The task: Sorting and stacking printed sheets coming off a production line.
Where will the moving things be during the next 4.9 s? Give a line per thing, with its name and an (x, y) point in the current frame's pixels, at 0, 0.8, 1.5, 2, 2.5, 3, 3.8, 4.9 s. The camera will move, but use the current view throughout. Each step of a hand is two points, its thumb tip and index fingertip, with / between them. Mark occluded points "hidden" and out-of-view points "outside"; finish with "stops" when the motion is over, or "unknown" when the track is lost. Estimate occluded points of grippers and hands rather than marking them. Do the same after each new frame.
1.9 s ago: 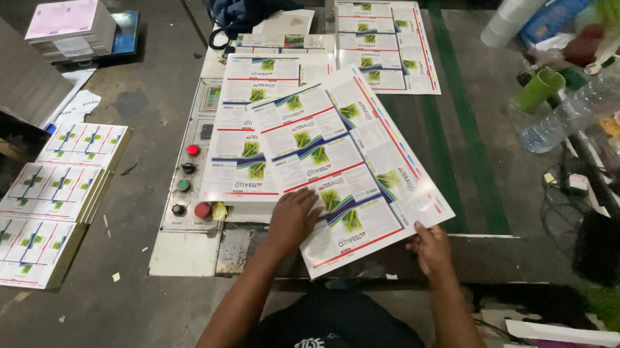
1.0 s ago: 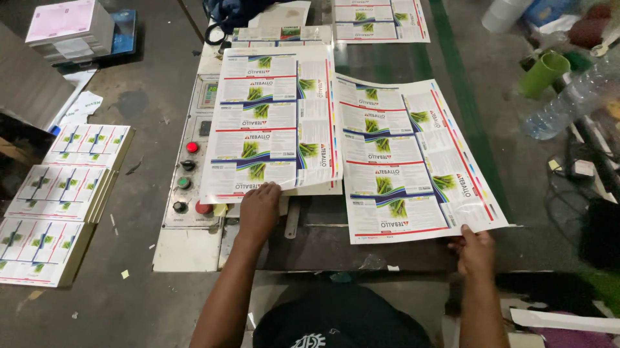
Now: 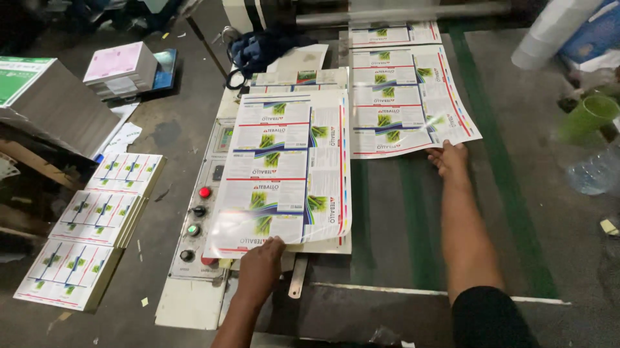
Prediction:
printed label sheet: (283, 169) (383, 204) (430, 182) (409, 145) (409, 145) (409, 145) (409, 145) hidden
printed label sheet: hidden (267, 173) (292, 171) (283, 177) (361, 195) (415, 225) (418, 171) (445, 125)
printed label sheet: hidden hidden hidden hidden (255, 186) (255, 186) (295, 189) (416, 225)
left hand: (275, 250)/(278, 246) (377, 272)/(379, 255) (298, 249)/(307, 244) (300, 247)/(301, 237) (356, 269)/(360, 257) (300, 258)/(296, 240) (289, 242)/(288, 240) (320, 273)/(315, 236)
right hand: (446, 140)/(443, 136) (401, 249)/(396, 245) (447, 227)/(444, 221) (433, 208)/(432, 201) (414, 260)/(418, 248) (489, 302)/(494, 279) (461, 226)/(460, 221) (473, 297)/(472, 288)

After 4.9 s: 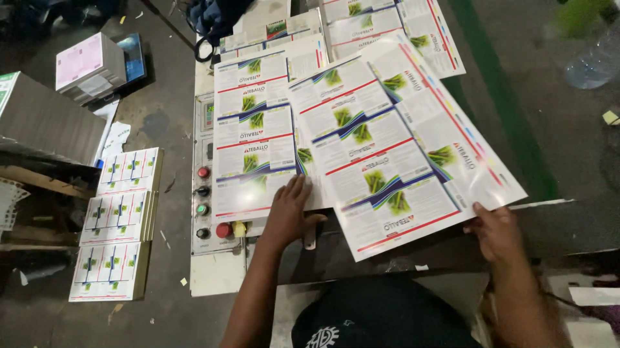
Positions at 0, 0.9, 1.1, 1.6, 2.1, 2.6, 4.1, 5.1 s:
printed label sheet: (397, 145) (414, 118) (414, 107) (430, 55) (430, 55) (430, 55) (430, 55) hidden
printed label sheet: (262, 130) (272, 131) (272, 136) (294, 114) (375, 154) (450, 163) (396, 23) (396, 23)
printed label sheet: hidden hidden hidden (228, 182) (228, 182) (267, 133) (338, 159) (453, 150)
printed label sheet: hidden hidden hidden hidden hidden hidden (247, 106) (277, 117)
left hand: (322, 216)/(309, 184) (297, 199)/(292, 198) (280, 192)/(279, 192) (349, 205)/(345, 197) (341, 217)/(342, 204) (292, 205)/(293, 199) (381, 235)/(378, 221) (283, 186)/(284, 183)
right hand: (476, 205)/(475, 198) (464, 177)/(462, 172) (464, 170)/(460, 165) (391, 215)/(386, 200) (438, 209)/(435, 203) (524, 229)/(530, 213) (383, 223)/(377, 213) (518, 226)/(524, 211)

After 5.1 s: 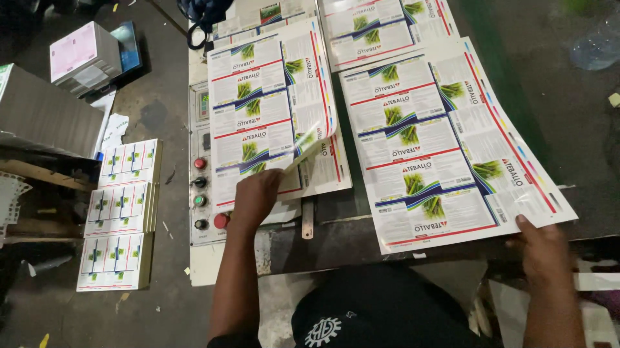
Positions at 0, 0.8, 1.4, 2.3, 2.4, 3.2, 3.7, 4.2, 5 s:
printed label sheet: (446, 145) (394, 11) (394, 11) (394, 11) (394, 11) (394, 11) (394, 11) hidden hidden
printed label sheet: (271, 111) (264, 96) (311, 173) (458, 144) (452, 143) (365, 11) stops
printed label sheet: hidden (291, 148) (291, 148) (273, 113) (272, 111) (276, 130) (341, 147) (423, 143) (421, 136)
left hand: (281, 181)/(281, 177) (233, 158)/(232, 159) (380, 229)/(379, 219) (294, 185)/(293, 181) (286, 179)/(285, 175) (304, 196)/(303, 190) (377, 220)/(372, 204) (303, 200)/(293, 173) (291, 179)/(289, 179)
right hand: (519, 218)/(526, 202) (474, 187)/(478, 177) (384, 210)/(378, 209) (509, 223)/(510, 216) (501, 224)/(503, 215) (456, 195)/(456, 183) (406, 208)/(402, 201) (491, 207)/(490, 199) (489, 211)/(489, 201)

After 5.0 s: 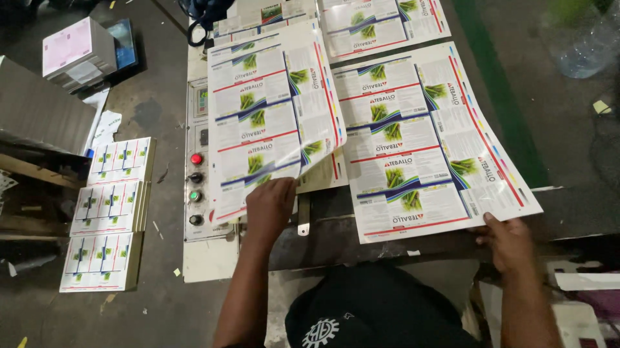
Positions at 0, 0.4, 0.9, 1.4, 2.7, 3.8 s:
printed label sheet: (426, 143) (404, 110) (479, 37) (479, 37) (479, 37) hidden
printed label sheet: (276, 124) (263, 137) (331, 157) (411, 146) (414, 115) (394, 34)
printed label sheet: hidden hidden (255, 81) (255, 81) (273, 135) (375, 157)
left hand: (294, 184)/(292, 183) (297, 190)/(295, 188) (385, 228)/(384, 220) (316, 188)/(304, 169) (300, 193)/(299, 190) (308, 197)/(297, 174)
right hand: (488, 216)/(487, 207) (468, 175)/(465, 172) (393, 221)/(385, 213) (478, 206)/(473, 203) (469, 188)/(465, 185) (470, 214)/(464, 209)

